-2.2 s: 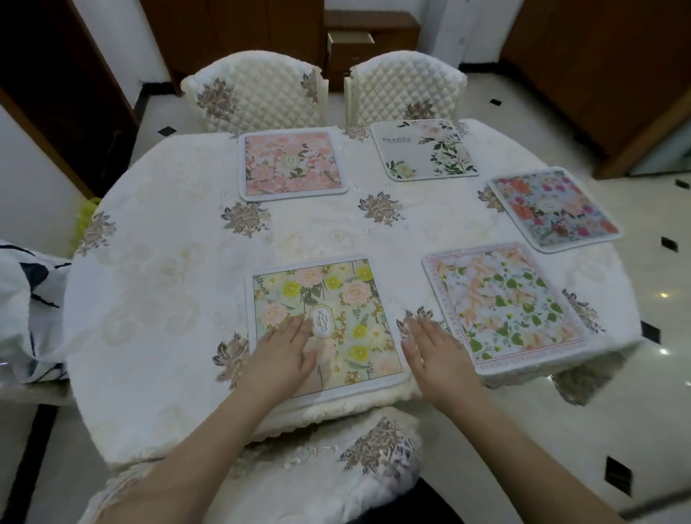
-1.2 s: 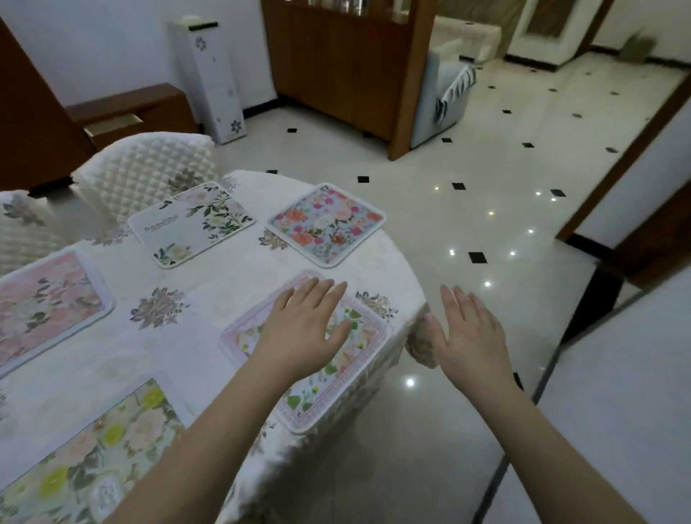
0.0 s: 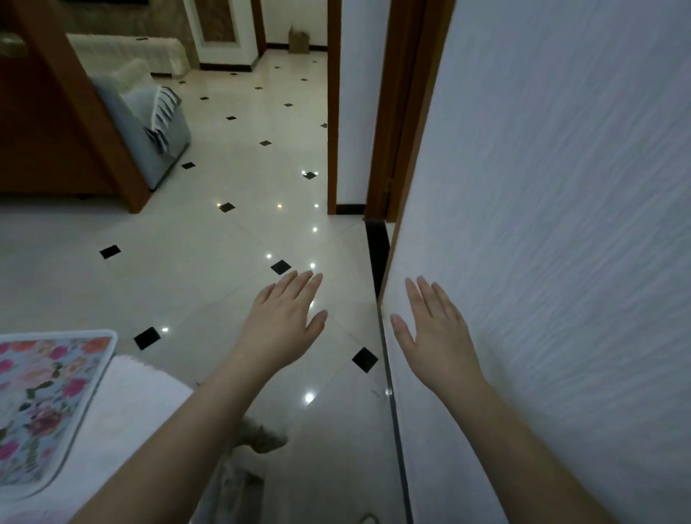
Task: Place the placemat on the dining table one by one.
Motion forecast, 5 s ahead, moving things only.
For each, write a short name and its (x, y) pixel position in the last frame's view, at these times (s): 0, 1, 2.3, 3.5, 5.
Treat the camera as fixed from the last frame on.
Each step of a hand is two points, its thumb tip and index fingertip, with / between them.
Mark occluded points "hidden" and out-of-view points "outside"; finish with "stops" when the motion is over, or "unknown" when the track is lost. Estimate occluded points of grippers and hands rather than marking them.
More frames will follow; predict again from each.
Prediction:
left hand: (326, 305)/(318, 269) (297, 190)/(289, 174) (124, 146)/(96, 144) outside (26, 385)/(32, 430)
right hand: (397, 312)/(412, 276) (349, 199)/(357, 178) (168, 134)/(162, 128) outside outside

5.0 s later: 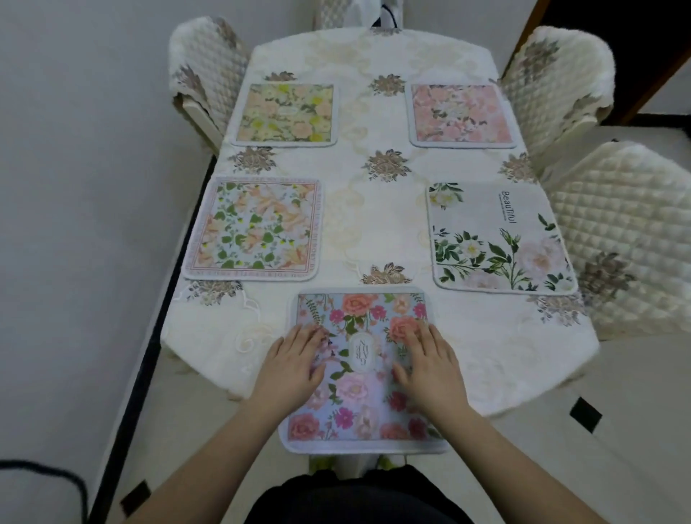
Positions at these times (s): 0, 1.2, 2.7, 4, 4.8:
blue floral placemat: (362, 365) (357, 375) hidden outside outside
left hand: (324, 359)/(318, 329) (311, 363)/(309, 347) outside outside outside
right hand: (395, 364)/(409, 331) (421, 364)/(423, 356) outside outside outside

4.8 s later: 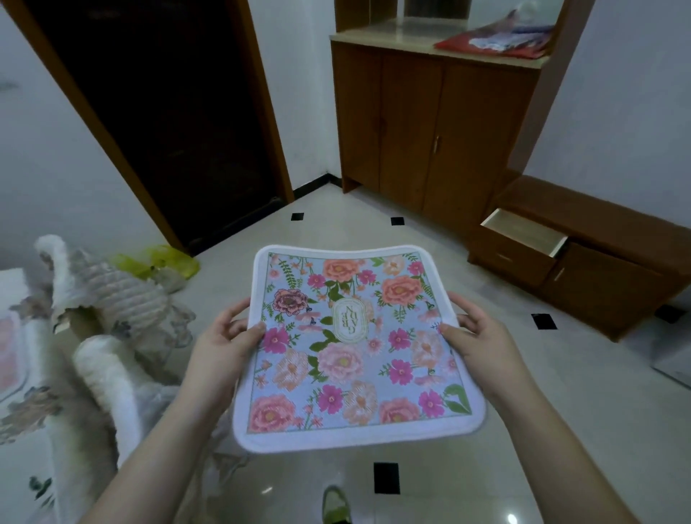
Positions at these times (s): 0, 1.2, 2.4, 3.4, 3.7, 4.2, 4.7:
blue floral placemat: (350, 340) (269, 214) (145, 177) (72, 149) (37, 162) (3, 177) outside
left hand: (265, 324)/(256, 299) (207, 199)/(194, 189) (76, 158)/(61, 151) (7, 126)/outside outside outside outside
right hand: (440, 325)/(443, 292) (307, 174)/(305, 159) (172, 130)/(169, 121) (90, 99)/(83, 94) (53, 113)/(46, 109) (13, 129)/(5, 125) outside

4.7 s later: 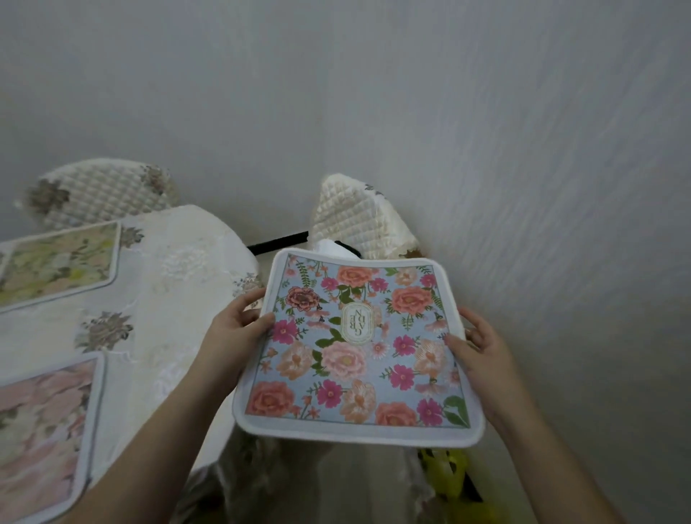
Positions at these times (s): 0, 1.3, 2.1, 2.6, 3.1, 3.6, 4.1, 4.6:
blue floral placemat: (356, 342) (202, 279) (189, 293) (192, 295) (189, 290) stops
left hand: (276, 311)/(273, 289) (144, 309)/(125, 308) (176, 336)/(171, 341) (181, 337)/(180, 342) (133, 324)/(130, 327) (146, 314)/(124, 316) (149, 319)/(123, 320) (146, 332)/(120, 337)
right hand: (444, 332)/(450, 307) (233, 235)/(228, 226) (188, 250)/(183, 252) (190, 254)/(184, 255) (158, 269)/(150, 272) (139, 307)/(122, 309) (143, 284)/(127, 277) (161, 258)/(152, 255)

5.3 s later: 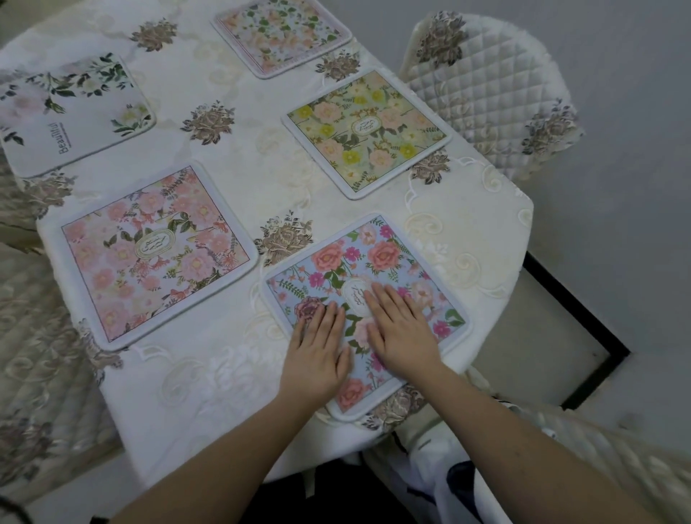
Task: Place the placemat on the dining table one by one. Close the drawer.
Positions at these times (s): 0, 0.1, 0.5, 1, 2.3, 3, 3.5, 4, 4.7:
left hand: (346, 347)/(338, 314) (343, 349)/(337, 316) (311, 353)/(301, 314) (381, 380)/(364, 349) (257, 384)/(243, 340) outside outside outside unknown
right hand: (370, 323)/(370, 291) (381, 320)/(381, 289) (434, 306)/(438, 278) (388, 348)/(392, 314) (368, 326)/(387, 290) outside/(4, 429) outside outside outside

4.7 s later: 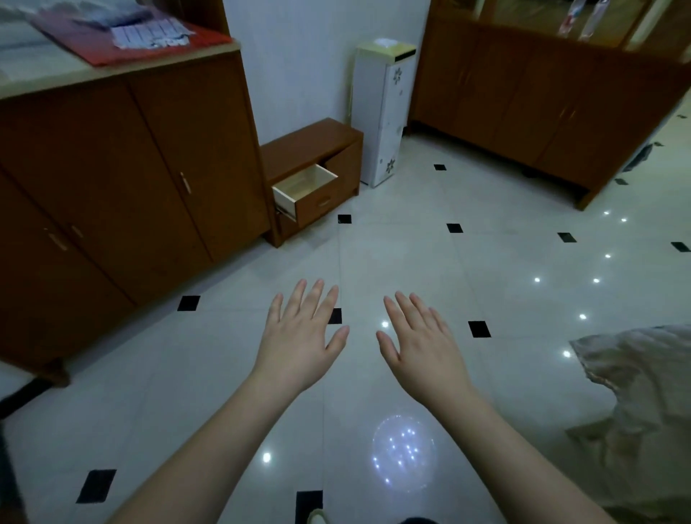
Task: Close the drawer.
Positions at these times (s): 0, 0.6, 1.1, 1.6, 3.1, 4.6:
left hand: (347, 318)/(333, 277) (375, 212)/(365, 189) (377, 156)/(362, 141) (357, 119)/(345, 116) (319, 143)/(308, 140) (296, 190)/(303, 199)
right hand: (383, 332)/(391, 305) (407, 222)/(413, 212) (408, 161)/(408, 154) (374, 134)/(377, 133) (332, 143)/(327, 136) (325, 174)/(323, 176)

